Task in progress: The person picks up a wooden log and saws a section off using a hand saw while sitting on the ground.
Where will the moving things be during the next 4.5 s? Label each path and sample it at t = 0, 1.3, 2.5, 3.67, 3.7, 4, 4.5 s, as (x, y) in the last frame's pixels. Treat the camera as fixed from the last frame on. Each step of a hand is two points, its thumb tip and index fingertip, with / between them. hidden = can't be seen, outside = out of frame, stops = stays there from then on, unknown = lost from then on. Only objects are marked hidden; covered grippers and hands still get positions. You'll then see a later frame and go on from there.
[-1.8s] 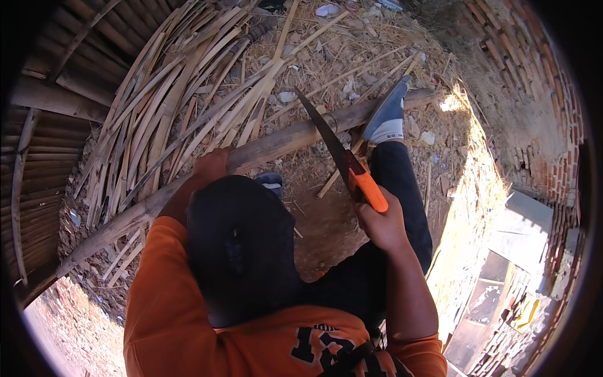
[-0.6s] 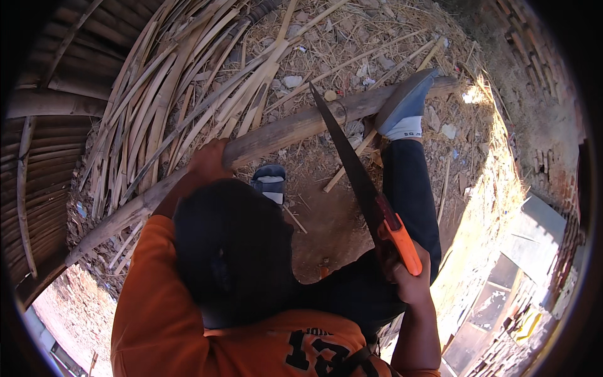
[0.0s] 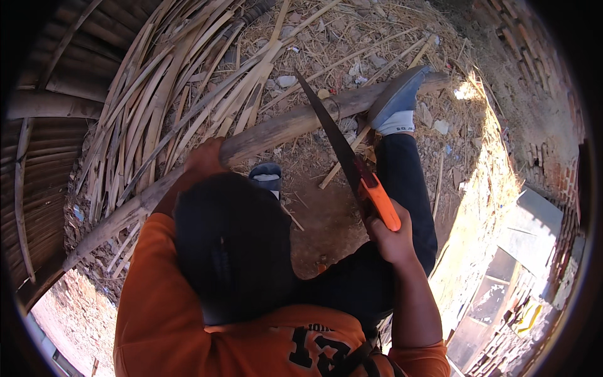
hand saw with orange handle: (347, 158) (352, 178) (334, 144) (355, 181) (356, 183) (343, 160) (350, 171)
right hand: (371, 222)/(365, 212) (374, 243)/(371, 234) (350, 207)/(351, 200) (373, 248)/(370, 235) (379, 255)/(376, 242) (364, 229)/(361, 219) (371, 241)/(370, 230)

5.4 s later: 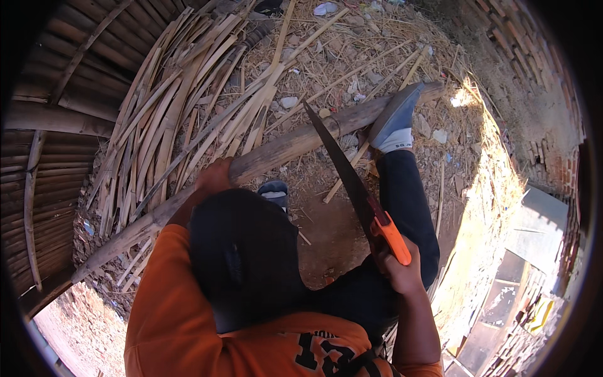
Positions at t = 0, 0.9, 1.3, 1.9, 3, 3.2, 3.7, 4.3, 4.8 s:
hand saw with orange handle: (355, 190) (349, 178) (346, 169) (340, 158) (364, 187) (363, 191) (351, 179) (362, 190) (360, 192)
right hand: (384, 255)/(381, 245) (371, 244)/(370, 239) (365, 229)/(364, 223) (361, 213)/(360, 209) (392, 252)/(393, 248) (392, 255)/(391, 249) (373, 241)/(372, 233) (391, 257)/(388, 249) (387, 261)/(385, 249)

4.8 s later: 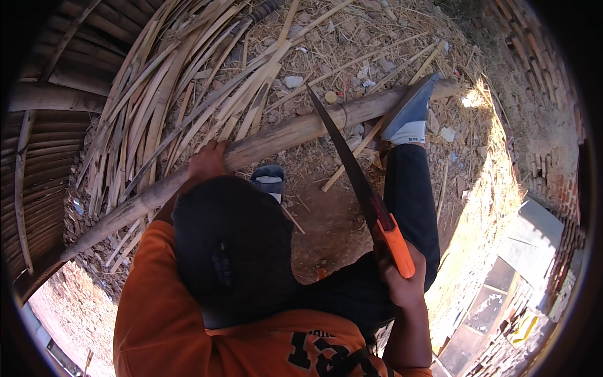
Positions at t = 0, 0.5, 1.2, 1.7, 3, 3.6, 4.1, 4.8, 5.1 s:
hand saw with orange handle: (361, 187) (358, 180) (353, 159) (348, 156) (359, 184) (360, 172) (357, 173) (346, 148) (363, 190)
left hand: (231, 176)/(226, 142) (230, 176)/(225, 142) (231, 171)/(227, 141) (230, 172)/(226, 141) (231, 170)/(225, 142) (227, 164)/(223, 142) (230, 169)/(223, 144) stops
right hand: (384, 263)/(382, 250) (379, 251)/(379, 238) (379, 222)/(375, 213) (370, 217)/(367, 209) (385, 250)/(381, 246) (391, 236)/(387, 232) (383, 241)/(380, 234) (367, 203)/(366, 199) (393, 265)/(387, 256)

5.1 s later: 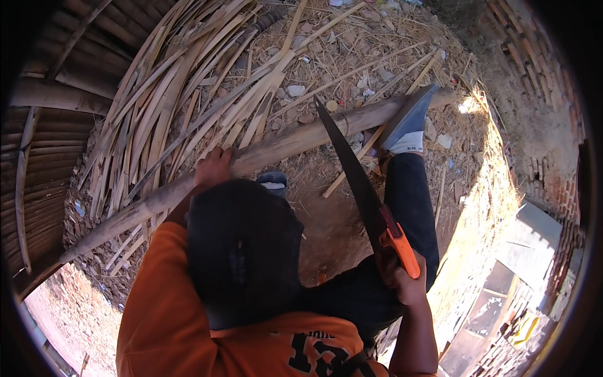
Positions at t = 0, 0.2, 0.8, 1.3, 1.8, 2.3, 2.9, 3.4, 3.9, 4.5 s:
hand saw with orange handle: (364, 194) (348, 161) (350, 162) (352, 164) (350, 165) (344, 158) (364, 198) (359, 200) (371, 207) (375, 216)
right hand: (394, 265)/(388, 257) (370, 219)/(367, 212) (376, 224)/(372, 219) (376, 225)/(373, 221) (369, 226)/(367, 220) (362, 216)/(361, 212) (386, 261)/(382, 251) (383, 265)/(380, 255) (394, 277)/(392, 265) (402, 292)/(398, 272)

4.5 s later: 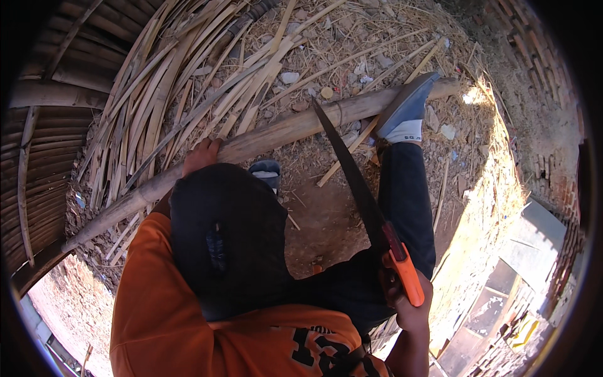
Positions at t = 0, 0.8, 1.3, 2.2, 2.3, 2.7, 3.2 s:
hand saw with orange handle: (367, 207) (361, 201) (360, 199) (355, 188) (350, 185) (363, 195) (358, 194)
right hand: (394, 291)/(391, 269) (385, 286)/(382, 267) (379, 285)/(383, 274) (370, 267)/(374, 259) (364, 263)/(369, 256) (385, 274)/(392, 274) (377, 272)/(384, 272)

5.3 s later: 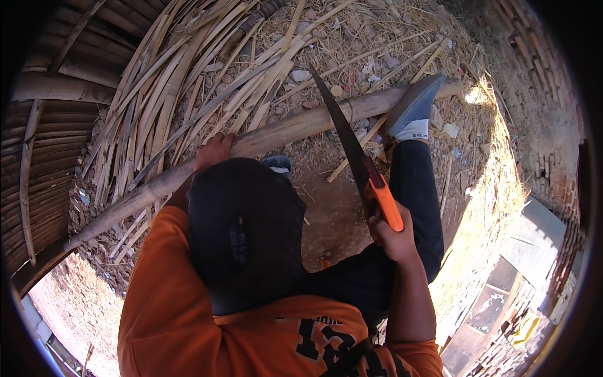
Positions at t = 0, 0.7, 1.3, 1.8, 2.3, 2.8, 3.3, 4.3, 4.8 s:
hand saw with orange handle: (355, 156) (360, 168) (362, 165) (355, 153) (352, 147) (351, 145) (350, 146) (350, 181) (350, 147)
right hand: (373, 223)/(375, 218) (378, 236)/(383, 235) (383, 231)/(388, 230) (372, 217)/(376, 214) (368, 213)/(370, 207) (369, 209)/(372, 206) (366, 209)/(368, 204) (364, 248)/(367, 244) (363, 208)/(366, 204)

